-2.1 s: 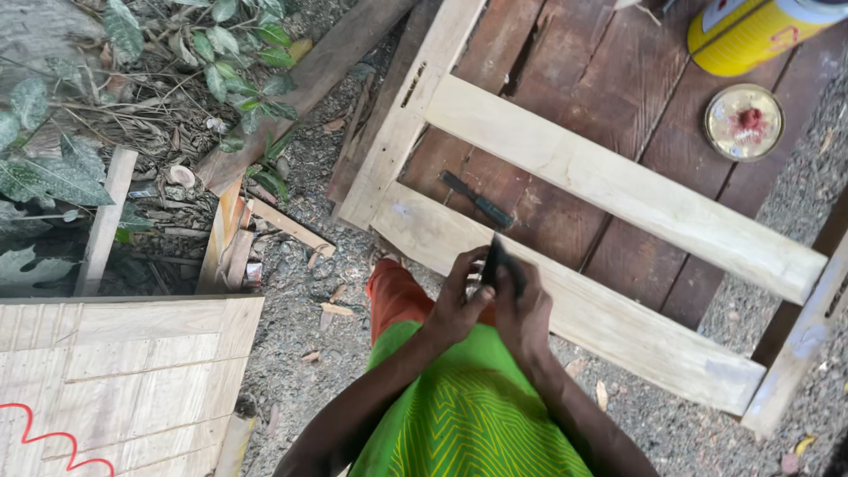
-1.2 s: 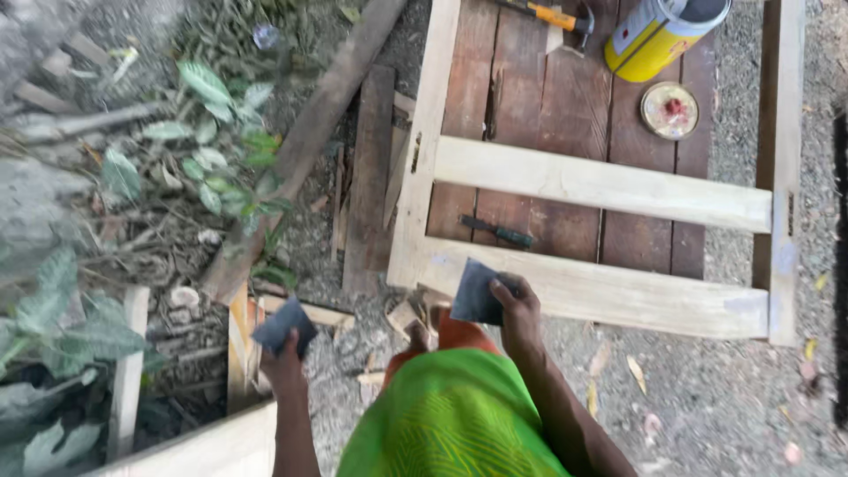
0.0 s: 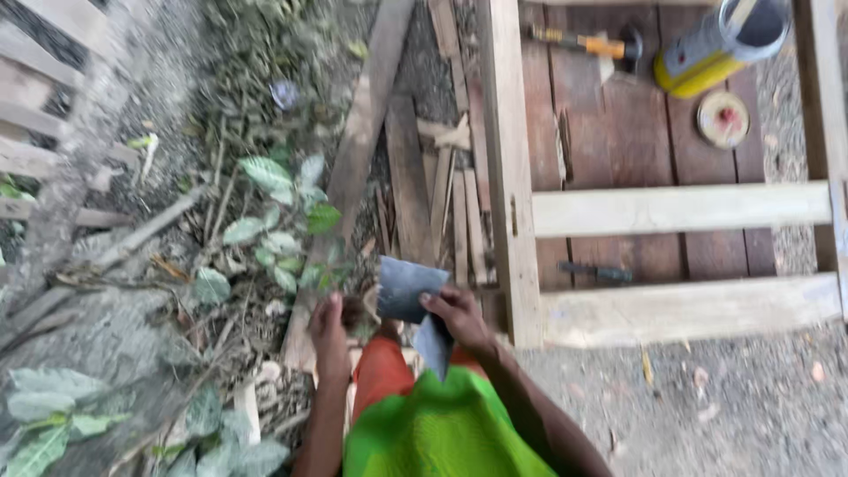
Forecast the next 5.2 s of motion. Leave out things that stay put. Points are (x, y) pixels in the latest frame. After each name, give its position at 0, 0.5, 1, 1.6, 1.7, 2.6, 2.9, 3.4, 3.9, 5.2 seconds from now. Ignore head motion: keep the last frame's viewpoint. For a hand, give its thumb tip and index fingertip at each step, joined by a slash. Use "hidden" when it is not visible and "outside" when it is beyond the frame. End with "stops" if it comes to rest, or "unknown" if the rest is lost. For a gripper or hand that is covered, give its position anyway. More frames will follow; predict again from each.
square grey metal scraper: (409, 289) (507, 178) (456, 86) outside outside outside outside outside outside outside
square dark metal scraper: (432, 344) (491, 241) (452, 139) (450, 1) (480, 7) (542, 1) outside (516, 5) (523, 28) (522, 20)
left hand: (334, 305)/(346, 306) (288, 220)/(301, 234) (388, 103)/(384, 128) outside outside outside outside outside outside outside
right hand: (423, 297)/(425, 307) (513, 199)/(507, 206) (467, 107)/(458, 115) outside outside/(486, 3) outside/(533, 4) outside/(517, 4) outside/(510, 14) (514, 15)/(518, 38) (515, 10)/(517, 29)

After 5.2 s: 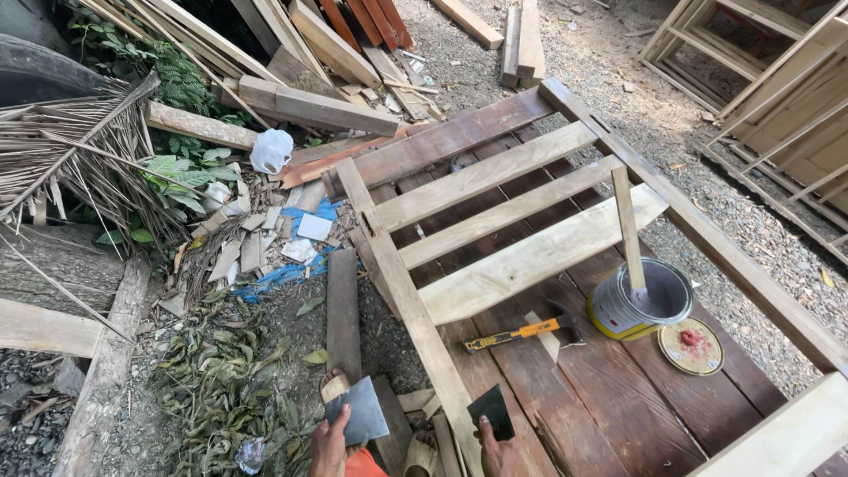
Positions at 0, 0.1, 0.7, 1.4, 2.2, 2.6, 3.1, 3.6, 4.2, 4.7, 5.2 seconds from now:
square grey metal scraper: (356, 412) (354, 407) (352, 409) (349, 411) (331, 419) (324, 416) (317, 421) (303, 420) (302, 428) (298, 430) (296, 433)
square dark metal scraper: (492, 412) (487, 409) (485, 406) (484, 399) (482, 407) (483, 400) (479, 408) (470, 404) (458, 383) (455, 385) (441, 393)
left hand: (346, 401)/(350, 403) (344, 401)/(348, 403) (342, 403)/(347, 405) (338, 407)/(343, 410) (319, 414)/(324, 414) (311, 410)/(315, 412) (304, 416)/(309, 417) (289, 418)/(291, 413) (287, 424)/(287, 421) (283, 426)/(284, 427) (283, 428)/(283, 427)
right hand: (481, 411)/(488, 415) (477, 410)/(486, 415) (477, 407)/(475, 416) (477, 405)/(478, 408) (476, 411)/(475, 412) (477, 405)/(477, 416) (471, 411)/(477, 445) (463, 409)/(465, 408) (451, 389)/(456, 406) (448, 392)/(454, 416) (442, 397)/(440, 396)

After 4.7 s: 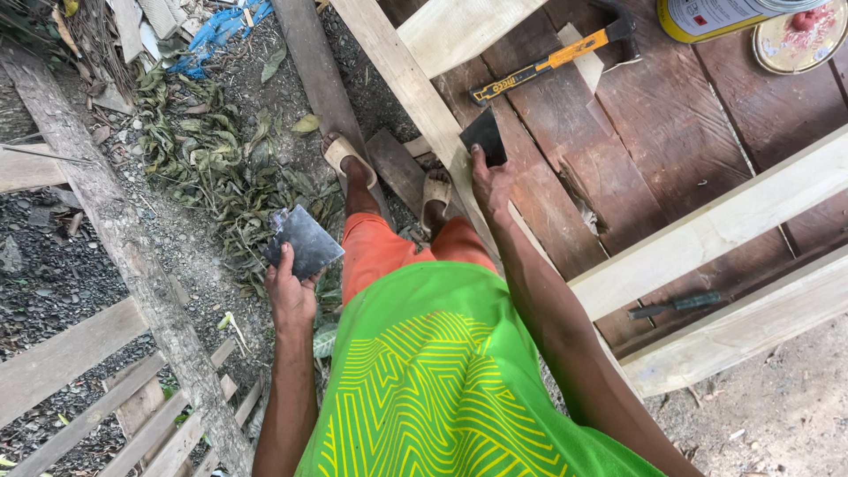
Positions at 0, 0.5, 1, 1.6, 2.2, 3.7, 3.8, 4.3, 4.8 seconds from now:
square grey metal scraper: (305, 242) (304, 245) (308, 245) (307, 246) (311, 250) (307, 257) (308, 258) (313, 252) (338, 240)
square dark metal scraper: (484, 138) (465, 159) (479, 138) (468, 141) (479, 129) (477, 142) (477, 150) (461, 190) (443, 218)
left hand: (285, 247)/(289, 242) (285, 248)/(288, 241) (289, 250)/(290, 242) (289, 250)/(291, 243) (293, 254)/(296, 249) (288, 263)/(289, 258) (289, 262)/(291, 257) (297, 253)/(297, 246) (321, 240)/(322, 233)
right hand: (474, 151)/(486, 175) (466, 164)/(464, 161) (471, 148)/(476, 159) (464, 147)/(466, 144) (473, 141)/(475, 154) (466, 152)/(478, 151) (469, 156)/(483, 154) (471, 200)/(466, 184) (453, 217)/(446, 204)

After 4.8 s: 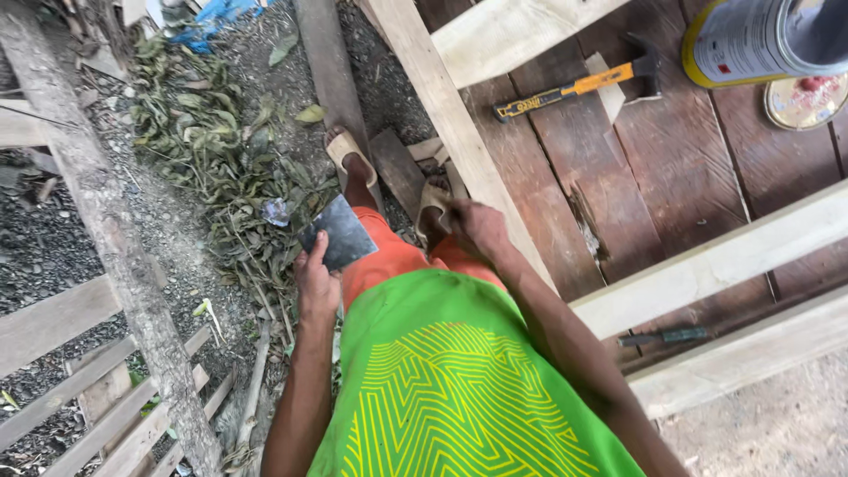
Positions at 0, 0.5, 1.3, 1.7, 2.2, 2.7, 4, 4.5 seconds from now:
square grey metal scraper: (338, 235) (391, 196) (425, 44) (443, 18) (430, 43) (467, 32) outside outside
square dark metal scraper: (445, 219) (515, 200) (714, 221) (716, 246) (814, 28) outside outside outside
left hand: (321, 233)/(321, 226) (373, 189)/(380, 185) (422, 7)/(431, 9) outside (425, 15)/(428, 23) (452, 28)/outside outside outside
right hand: (456, 219)/(449, 204) (522, 200)/(515, 193) (747, 253)/(755, 246) (820, 218)/(759, 220) outside outside outside outside

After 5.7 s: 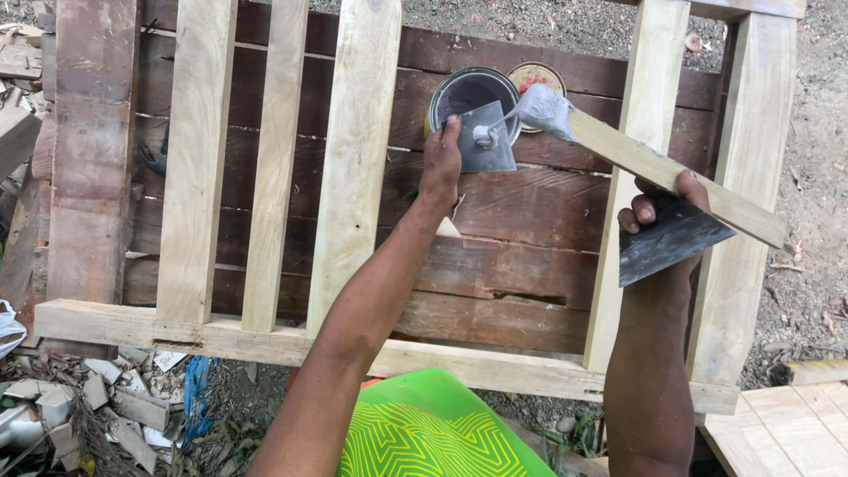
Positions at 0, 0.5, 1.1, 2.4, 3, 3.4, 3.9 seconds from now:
square grey metal scraper: (482, 138) (440, 141) (388, 273) (373, 293) (353, 260) (335, 322) (328, 359)
square dark metal scraper: (670, 241) (657, 215) (517, 246) (403, 294) (425, 301) (491, 170) (516, 173)
wooden stirring stick: (653, 167) (654, 147) (563, 130) stops
left hand: (453, 117)/(471, 123) (413, 124)/(431, 132) (356, 264)/(374, 254) (348, 272)/(368, 277) (317, 263)/(343, 267) (301, 323)/(324, 313) (295, 358)/(312, 348)
right hand: (693, 176)/(669, 171) (697, 154)/(670, 151) (535, 202)/(522, 222) (423, 318)/(396, 313) (446, 309)/(430, 309) (516, 189)/(506, 184) (502, 195)/(497, 186)

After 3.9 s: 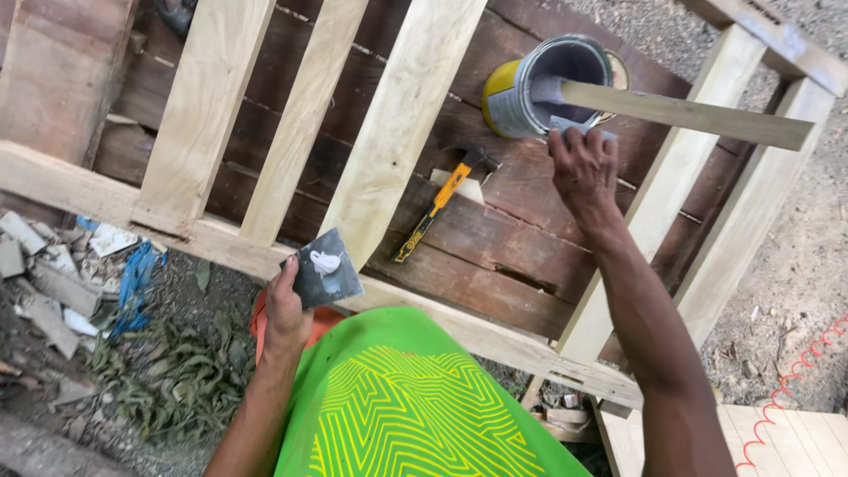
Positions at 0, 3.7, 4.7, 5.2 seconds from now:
square grey metal scraper: (323, 269) (394, 261) (228, 308) (168, 317)
square dark metal scraper: (580, 130) (594, 182) (272, 331) (194, 328)
left hand: (288, 258)/(308, 253) (372, 234)/(385, 236) (205, 295)/(242, 288) (129, 309)/(180, 304)
right hand: (557, 149)/(555, 138) (607, 191)/(600, 190) (283, 372)/(244, 353) (207, 375)/(168, 355)

